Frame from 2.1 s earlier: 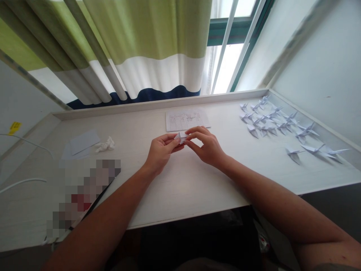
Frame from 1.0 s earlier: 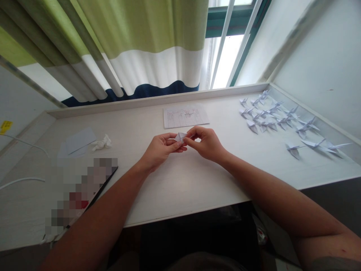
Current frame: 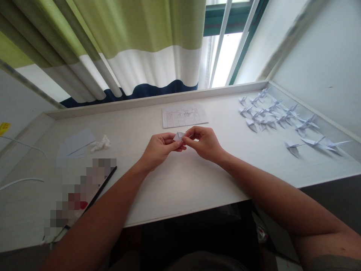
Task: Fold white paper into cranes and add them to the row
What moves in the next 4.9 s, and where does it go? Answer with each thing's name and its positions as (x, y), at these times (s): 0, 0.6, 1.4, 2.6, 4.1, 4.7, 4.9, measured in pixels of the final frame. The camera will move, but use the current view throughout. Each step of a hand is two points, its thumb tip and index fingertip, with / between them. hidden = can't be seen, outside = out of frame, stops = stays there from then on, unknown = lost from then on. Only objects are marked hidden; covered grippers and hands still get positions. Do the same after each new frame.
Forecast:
right hand: (180, 139)/(185, 141) (179, 140)/(184, 141) (179, 139)/(186, 129) (177, 142)/(180, 133) (180, 135)/(184, 146) (180, 135)/(184, 140) (181, 132)/(185, 140)

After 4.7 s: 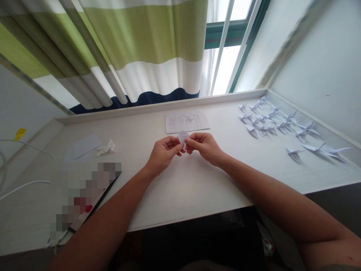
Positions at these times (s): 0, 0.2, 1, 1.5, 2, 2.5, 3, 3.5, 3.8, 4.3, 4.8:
small folded white paper: (183, 137) (183, 137) (183, 137) (188, 140) (188, 143) (185, 142) (182, 141) (182, 140) (182, 139) (181, 139) (186, 140)
left hand: (187, 145)/(183, 145) (187, 145)/(182, 145) (189, 145)/(184, 147) (191, 149)/(187, 148) (185, 143)/(184, 145) (182, 140)/(181, 144) (184, 139)/(181, 145) (183, 137)/(180, 144) (187, 142)/(183, 147) stops
right hand: (183, 141)/(187, 146) (185, 138)/(188, 146) (184, 138)/(189, 144) (184, 143)/(188, 146) (182, 145)/(186, 148) (183, 142)/(187, 149) (183, 141)/(187, 149) (183, 140)/(185, 145) (184, 139)/(185, 135) (184, 143)/(180, 138) (184, 141)/(186, 135)

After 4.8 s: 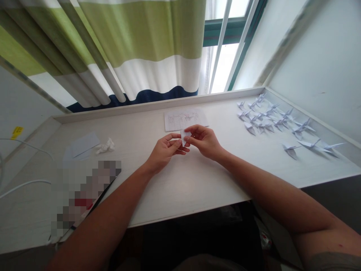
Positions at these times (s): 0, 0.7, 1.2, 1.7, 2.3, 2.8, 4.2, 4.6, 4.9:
small folded white paper: (185, 137) (186, 138) (181, 133) (180, 143) (181, 147) (184, 152) (182, 145) (184, 145) (186, 144)
left hand: (187, 140)/(184, 138) (190, 146)/(186, 143) (183, 139)/(176, 134) (182, 148)/(181, 136) (183, 151)/(183, 145) (181, 149)/(178, 150) (181, 142)/(183, 143) (185, 140)/(183, 139) (184, 141)/(183, 139)
right hand: (184, 138)/(185, 132) (183, 140)/(190, 134) (186, 133)/(187, 126) (187, 145)/(183, 143) (188, 146)/(184, 147) (186, 148)/(184, 145) (184, 146)/(181, 144) (184, 140)/(184, 140) (188, 139)/(184, 140)

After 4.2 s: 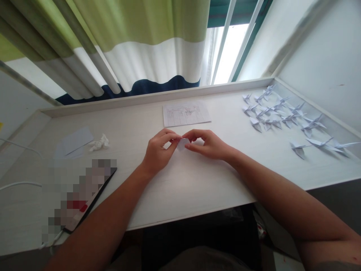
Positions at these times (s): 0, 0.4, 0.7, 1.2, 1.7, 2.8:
right hand: (184, 145)/(181, 142) (184, 139)/(184, 138) (189, 137)/(184, 139) (184, 138)/(187, 139) stops

